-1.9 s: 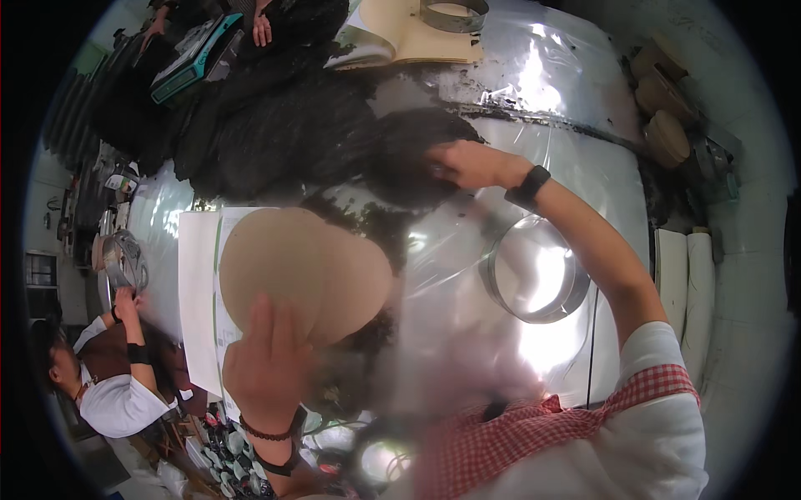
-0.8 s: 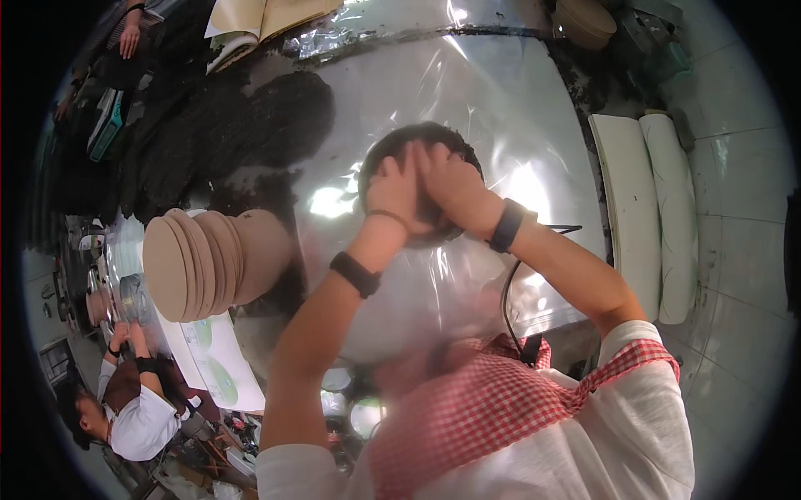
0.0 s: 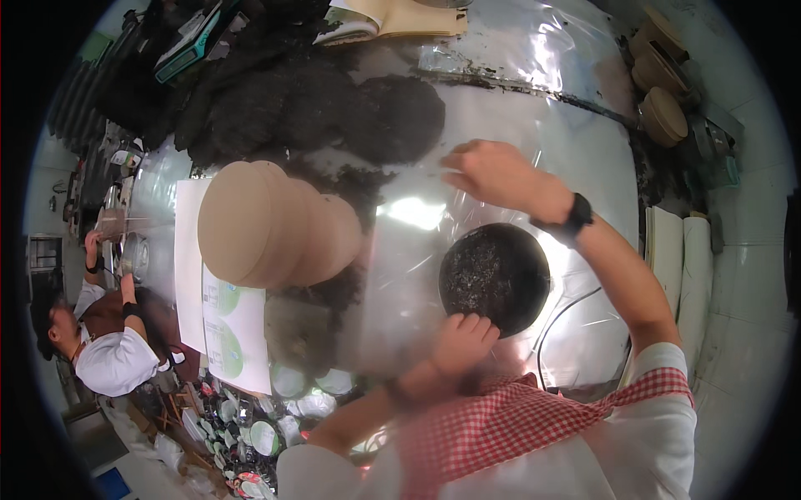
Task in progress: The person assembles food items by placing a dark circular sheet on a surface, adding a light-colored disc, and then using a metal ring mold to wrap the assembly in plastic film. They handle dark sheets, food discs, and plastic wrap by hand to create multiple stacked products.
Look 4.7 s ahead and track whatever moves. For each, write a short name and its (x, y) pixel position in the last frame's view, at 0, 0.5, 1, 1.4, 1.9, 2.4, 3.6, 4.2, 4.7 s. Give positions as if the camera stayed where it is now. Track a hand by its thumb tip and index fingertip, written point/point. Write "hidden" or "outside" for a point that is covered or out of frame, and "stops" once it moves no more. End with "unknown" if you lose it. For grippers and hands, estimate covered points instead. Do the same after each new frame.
dark round seaweed sheet: (400, 120) (409, 96) (499, 282) (494, 277) (490, 270) (521, 275) stops
clear plastic film sheet: (494, 280) (488, 279) (488, 279) (488, 279) (500, 284) (523, 283) (511, 290) (521, 277) (523, 274)
left hand: (484, 342)/(484, 337) (479, 326)/(472, 295) (504, 301)/(511, 256) (510, 303)/(517, 270) (507, 290)/(516, 260) (514, 292)/(523, 262) (462, 382)/(471, 351) (512, 285)/(516, 274) (531, 290)/(541, 248)
right hand: (451, 182)/(453, 162) (470, 126)/(459, 103) (529, 333)/(522, 312) (528, 266)/(524, 248) (581, 344)/(578, 334) (567, 271)/(553, 270) (506, 291)/(500, 257) (517, 291)/(512, 274) (514, 286)/(517, 279)

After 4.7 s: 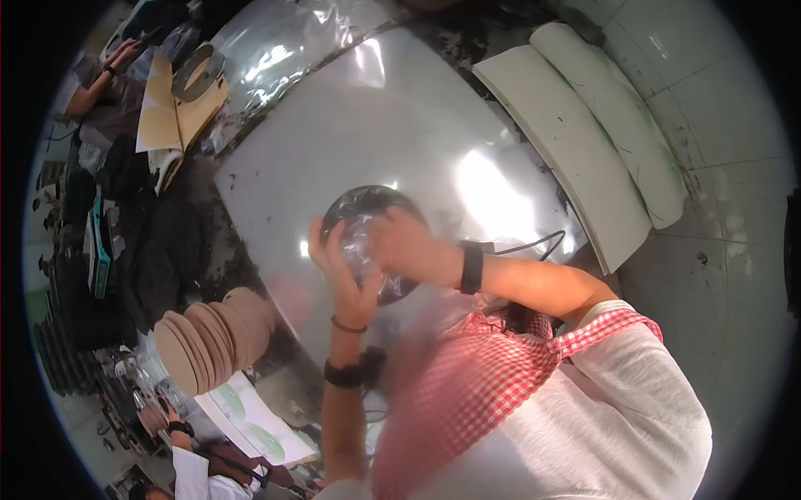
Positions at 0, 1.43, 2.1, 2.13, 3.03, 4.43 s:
metal ring mold: (373, 244) (373, 244) (373, 244) (373, 244) (373, 244) (429, 183)
round green and white label: hidden (647, 169) (614, 157) (556, 149) (364, 259) hidden
left hand: (381, 254)/(351, 219) (362, 243)/(338, 218) (384, 242)/(349, 213) (388, 240)/(354, 210) (307, 278)/(313, 253) (326, 364)/(294, 352)
right hand: (378, 258)/(377, 250) (637, 192)/(639, 186) (616, 199)/(617, 172) (553, 200)/(550, 167) (350, 275)/(327, 246) (443, 254)/(441, 244)

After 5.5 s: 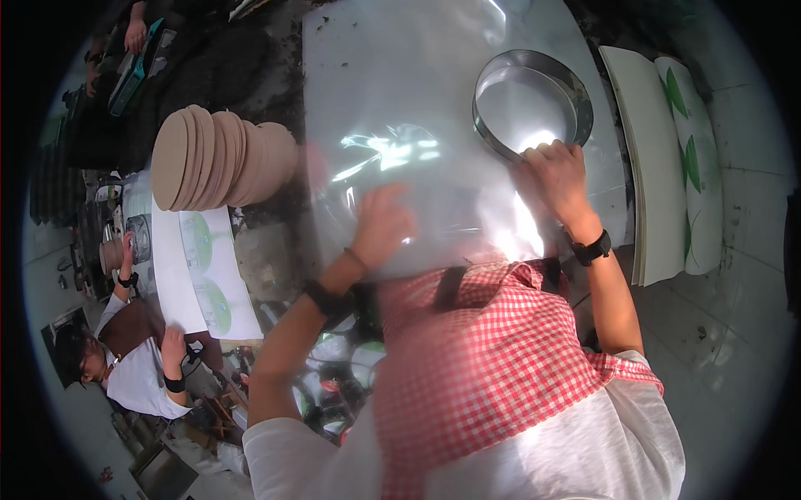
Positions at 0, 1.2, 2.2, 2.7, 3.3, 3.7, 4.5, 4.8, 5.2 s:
metal ring mold: (532, 107) (444, 226) (472, 86) stops
clear plastic film sheet: (444, 150) (453, 166) (463, 108) stops
tan round disc: (170, 160) (170, 160) (170, 160) (170, 160) (170, 160) (176, 148) (396, 41) hidden hidden
dark round seaweed sheet: hidden hidden hidden (241, 66) outside outside outside (482, 53) (467, 92)
left hand: (409, 223)/(402, 212) (424, 103)/(403, 107) (200, 160)/(189, 137) (206, 172)/(193, 162) (193, 168)/(184, 148) (188, 171)/(170, 145) (349, 98)/(365, 62) (432, 119)/(429, 98) (465, 140)/(451, 52)
right hand: (525, 166)/(529, 162) (523, 282)/(534, 267) (253, 82)/(230, 73) (227, 101)/(209, 93) (242, 22)/(221, 10) outside (592, 9)/outside (519, 104)/(496, 66) (489, 126)/(469, 54)

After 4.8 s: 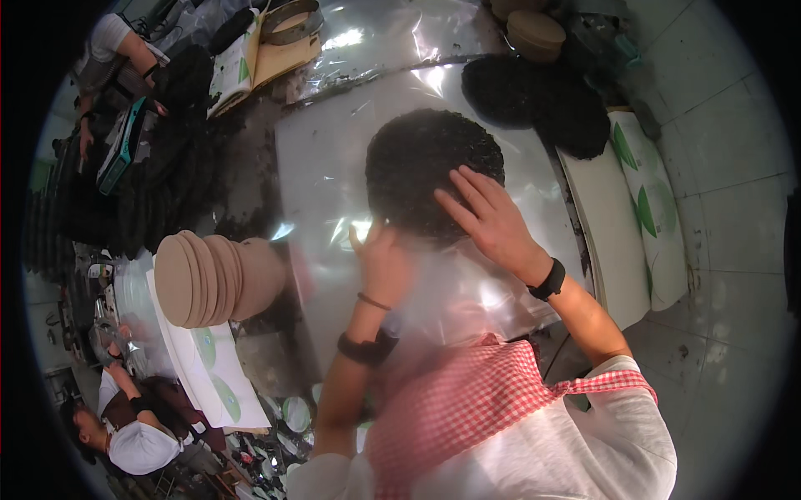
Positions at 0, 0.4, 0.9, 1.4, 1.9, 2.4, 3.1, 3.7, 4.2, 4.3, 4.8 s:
metal ring mold: (428, 203) (428, 203) (416, 209) (415, 245) stops
clear plastic film sheet: (423, 231) (423, 231) (414, 214) (415, 251) stops
dark round seaweed sheet: (433, 175) (424, 204) (415, 209) (409, 248) hidden hidden hidden hidden hidden hidden hidden
dark round seaweed sheet: (503, 91) (503, 91) (503, 91) (475, 96) (421, 241) (424, 239) (425, 237) (428, 241) (413, 247) stops
left hand: (396, 241)/(391, 221) (427, 250)/(407, 166) (429, 259)/(413, 228) (389, 217)/(390, 192) (393, 253)/(373, 215) (395, 240)/(359, 215) (377, 266)/(387, 240) (383, 278)/(393, 245) (368, 261)/(356, 244) (376, 255)/(348, 229) (442, 266)/(443, 229)
right hand: (469, 219)/(445, 190) (447, 234)/(422, 168) (443, 146)/(433, 141) (509, 134)/(496, 106) (448, 256)/(435, 242) (446, 244)/(443, 238) (443, 246)/(443, 237) (449, 250)/(448, 241) (446, 284)/(439, 263) (447, 280)/(441, 262) (614, 203)/(607, 196)

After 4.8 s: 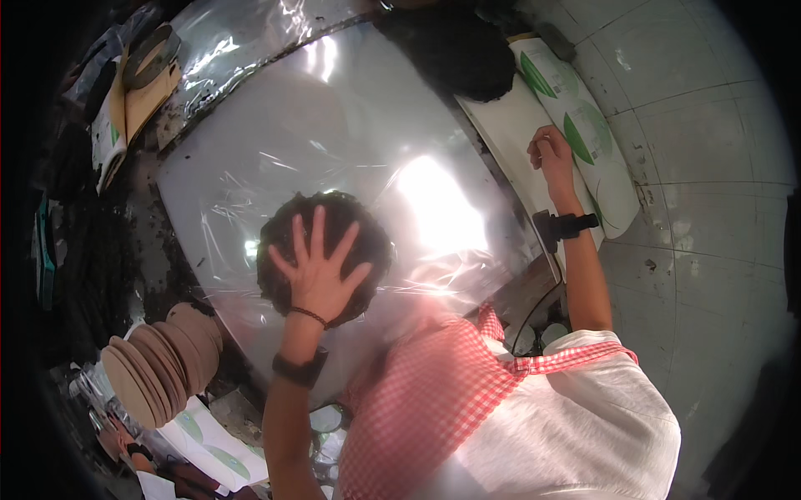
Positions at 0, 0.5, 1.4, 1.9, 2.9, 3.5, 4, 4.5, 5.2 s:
clear plastic film sheet: (332, 256) (343, 254) (317, 261) (317, 269) (321, 276) (330, 262) (324, 257) (319, 262) (319, 262)
round green and white label: (583, 132) (583, 132) (583, 132) (583, 132) (583, 132) (583, 132) (583, 132) (585, 134) (426, 153)
left hand: (363, 266)/(350, 227) (358, 265)/(347, 228) (367, 268)/(354, 240) (321, 293)/(319, 287) (375, 341)/(363, 322) (330, 267)/(322, 253) (354, 267)/(315, 227) (326, 258)/(302, 241) (327, 248)/(295, 224)
right hand: (538, 141)/(528, 134) (430, 258)/(432, 234) (409, 253)/(402, 203) (308, 266)/(294, 247) (342, 274)/(297, 259) (370, 288)/(357, 262) (355, 255)/(347, 247) (573, 148)/(574, 145) (636, 177)/(632, 157)

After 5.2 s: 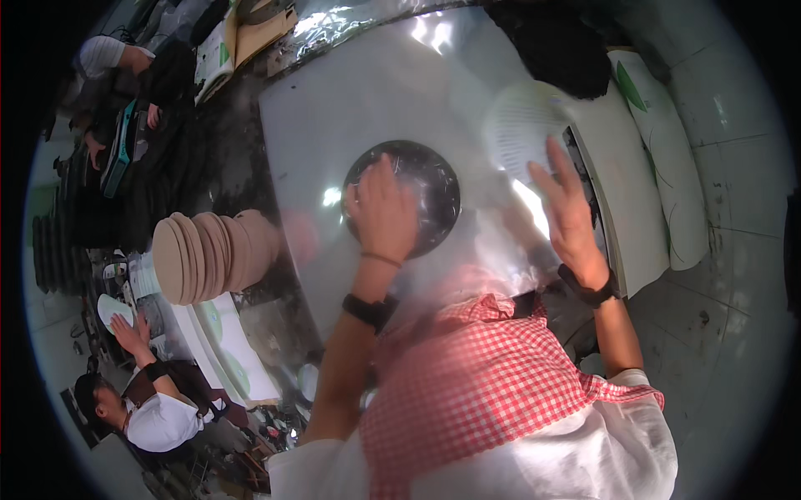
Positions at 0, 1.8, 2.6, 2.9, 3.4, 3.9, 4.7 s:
metal ring mold: (402, 200) (407, 194) (498, 159) (483, 154) (453, 215) (397, 148) (397, 148)
round green and white label: (526, 131) (396, 203) hidden hidden hidden hidden hidden
clear plastic film sheet: hidden hidden (422, 196) (422, 196) (425, 197) (435, 180) (426, 162)
left hand: (413, 188)/(390, 157) (442, 209)/(432, 172) (321, 299)/(316, 271) (389, 286)/(390, 258) (377, 254)/(365, 258) (362, 296)/(365, 285) (180, 292)/(167, 270)
right hand: (711, 203)/(711, 185) (447, 170)/(451, 159) (500, 211)/(508, 194) (482, 213)/(487, 208) (500, 286)/(509, 273) (413, 318)/(396, 296) (537, 72)/(555, 49)

